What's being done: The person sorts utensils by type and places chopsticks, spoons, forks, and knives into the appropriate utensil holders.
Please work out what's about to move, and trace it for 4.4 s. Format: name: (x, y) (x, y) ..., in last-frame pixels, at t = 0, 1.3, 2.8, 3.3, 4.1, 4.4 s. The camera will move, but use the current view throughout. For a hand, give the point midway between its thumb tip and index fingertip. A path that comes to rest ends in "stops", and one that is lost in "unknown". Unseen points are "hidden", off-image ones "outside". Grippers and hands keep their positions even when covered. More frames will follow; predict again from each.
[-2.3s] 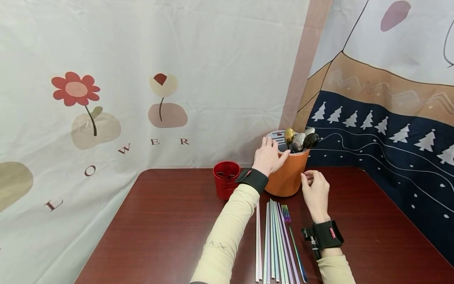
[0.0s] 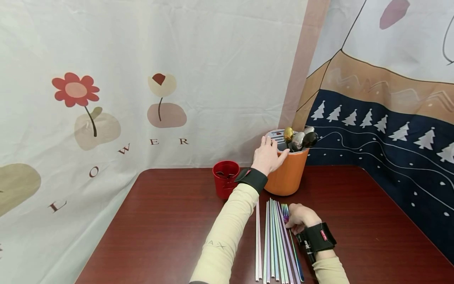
iridescent metal fork: (293, 241) (303, 214) (340, 172) (332, 156) (305, 145) (305, 143)
right hand: (290, 229) (304, 203) (344, 168) (334, 153) (306, 146) (305, 149)

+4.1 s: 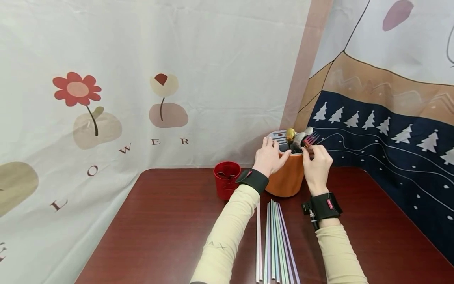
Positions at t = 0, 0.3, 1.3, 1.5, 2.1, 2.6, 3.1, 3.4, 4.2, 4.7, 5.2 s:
pale pink chopstick: (258, 241) (258, 241) (258, 241) (258, 241) (258, 241) (258, 241) (258, 241) (258, 241) (258, 240) (258, 240) (256, 231)
left hand: (285, 146) (285, 146) (285, 146) (285, 146) (284, 146) (268, 160) (261, 210) (259, 223) unknown

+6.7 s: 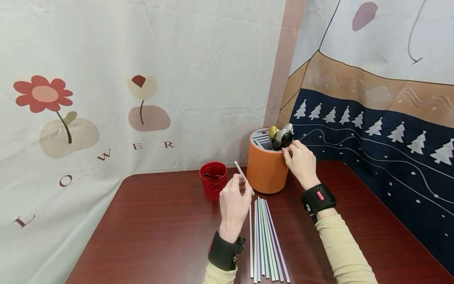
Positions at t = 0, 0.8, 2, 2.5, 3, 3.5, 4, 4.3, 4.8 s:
pale pink chopstick: (244, 177) (255, 137) (262, 137) stops
pale pink chopstick: (251, 237) (251, 237) (251, 237) (251, 237) (251, 237) (252, 238) (249, 233) (248, 225) (248, 204)
left hand: (249, 182) (260, 140) (265, 157) (258, 198) (251, 218) (252, 224) (251, 221) (250, 214) (250, 199)

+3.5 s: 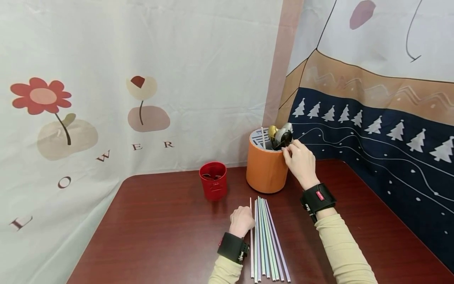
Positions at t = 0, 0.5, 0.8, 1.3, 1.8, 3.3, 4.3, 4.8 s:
pale pink chopstick: (252, 237) (249, 232) (248, 224) (248, 203) (249, 189) (256, 155) (261, 144) (260, 144)
left hand: (252, 223) (251, 220) (250, 213) (250, 198) (251, 187) (261, 154) (263, 146) (262, 146)

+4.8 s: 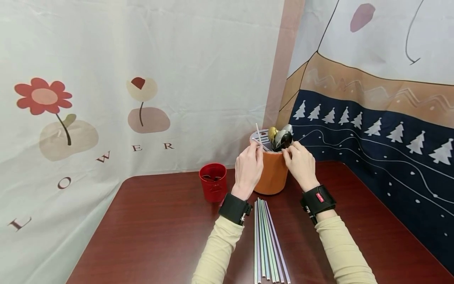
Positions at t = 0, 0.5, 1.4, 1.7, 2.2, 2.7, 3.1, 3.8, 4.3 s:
pale green chopstick: (255, 242) (255, 242) (255, 242) (255, 242) (254, 242) (253, 243) (251, 242) (245, 228) (246, 209)
left hand: (263, 147) (263, 147) (259, 201) (257, 208) (254, 224) (257, 224) (256, 225) (250, 212) (249, 201)

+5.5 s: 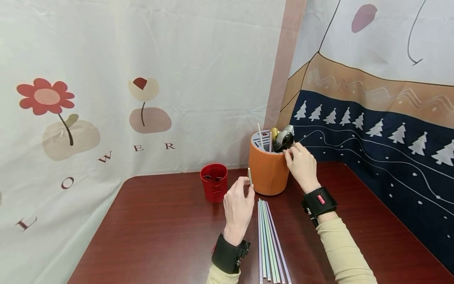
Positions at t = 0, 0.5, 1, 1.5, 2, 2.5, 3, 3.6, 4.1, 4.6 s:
pale green chopstick: (250, 180) (249, 179) (249, 177) (253, 155) (259, 147) (261, 146) (263, 145) (267, 142) stops
left hand: (253, 184) (253, 181) (253, 176) (256, 155) (262, 149) (263, 149) (264, 145) (267, 143) (263, 188) (260, 216)

